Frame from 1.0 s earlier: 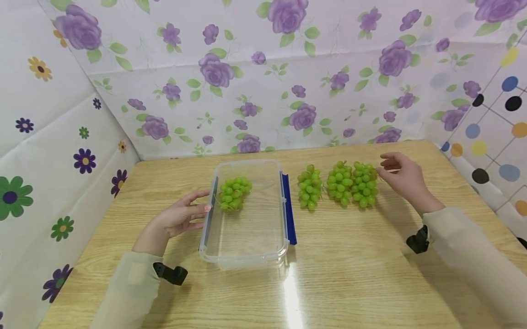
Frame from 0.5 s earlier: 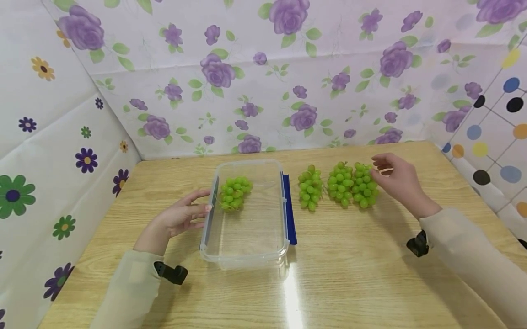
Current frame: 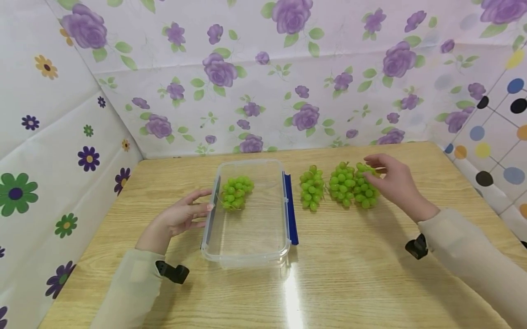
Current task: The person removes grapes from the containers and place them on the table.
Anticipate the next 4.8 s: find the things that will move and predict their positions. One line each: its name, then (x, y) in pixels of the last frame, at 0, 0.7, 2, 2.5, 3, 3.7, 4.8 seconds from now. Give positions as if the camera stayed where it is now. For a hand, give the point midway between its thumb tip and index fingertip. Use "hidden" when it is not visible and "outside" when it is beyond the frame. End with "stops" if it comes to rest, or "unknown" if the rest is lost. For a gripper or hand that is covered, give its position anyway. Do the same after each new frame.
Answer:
right hand: (358, 166) (339, 167) (300, 176) (285, 180) (274, 185) (261, 186) (246, 196)

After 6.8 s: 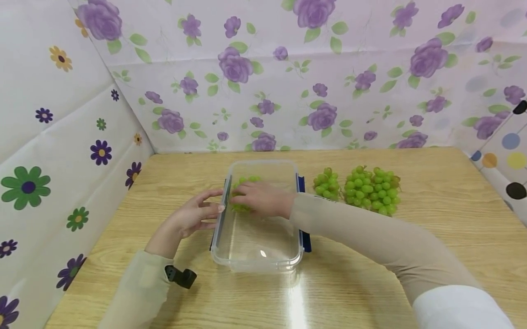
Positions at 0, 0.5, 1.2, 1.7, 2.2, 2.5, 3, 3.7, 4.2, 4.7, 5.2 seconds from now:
right hand: (238, 206) (239, 207) (238, 204) (240, 204) (241, 203) (243, 203) (245, 199) (246, 194) (247, 192) (248, 191) (251, 190)

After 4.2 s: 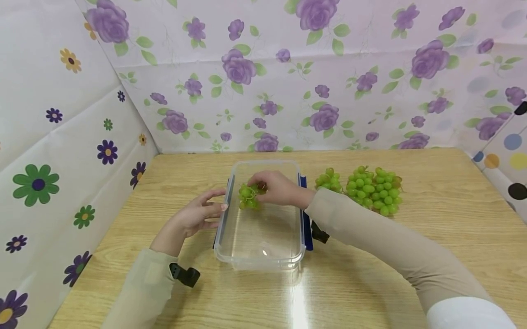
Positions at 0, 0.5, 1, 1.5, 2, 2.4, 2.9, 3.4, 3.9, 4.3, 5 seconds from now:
bunch of green grapes: (249, 196) (251, 195) (253, 195) (255, 194) (256, 195) (256, 196) (254, 201) (259, 199) (262, 198) (270, 196) (284, 195)
right hand: (249, 191) (251, 190) (253, 189) (257, 187) (259, 187) (260, 186) (259, 190) (264, 188) (269, 186) (277, 183) (295, 181)

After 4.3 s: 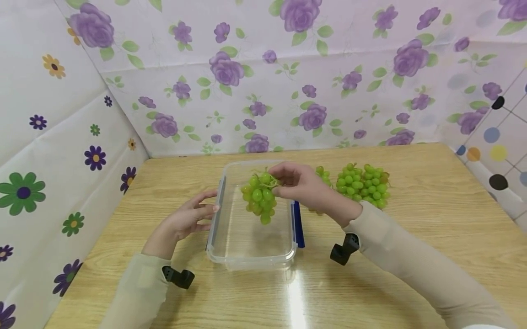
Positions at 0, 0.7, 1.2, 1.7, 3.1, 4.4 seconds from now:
bunch of green grapes: (260, 196) (274, 194) (290, 199) (307, 207) (339, 234) (341, 243)
right hand: (267, 183) (284, 180) (300, 182) (316, 190) (346, 215) (348, 218)

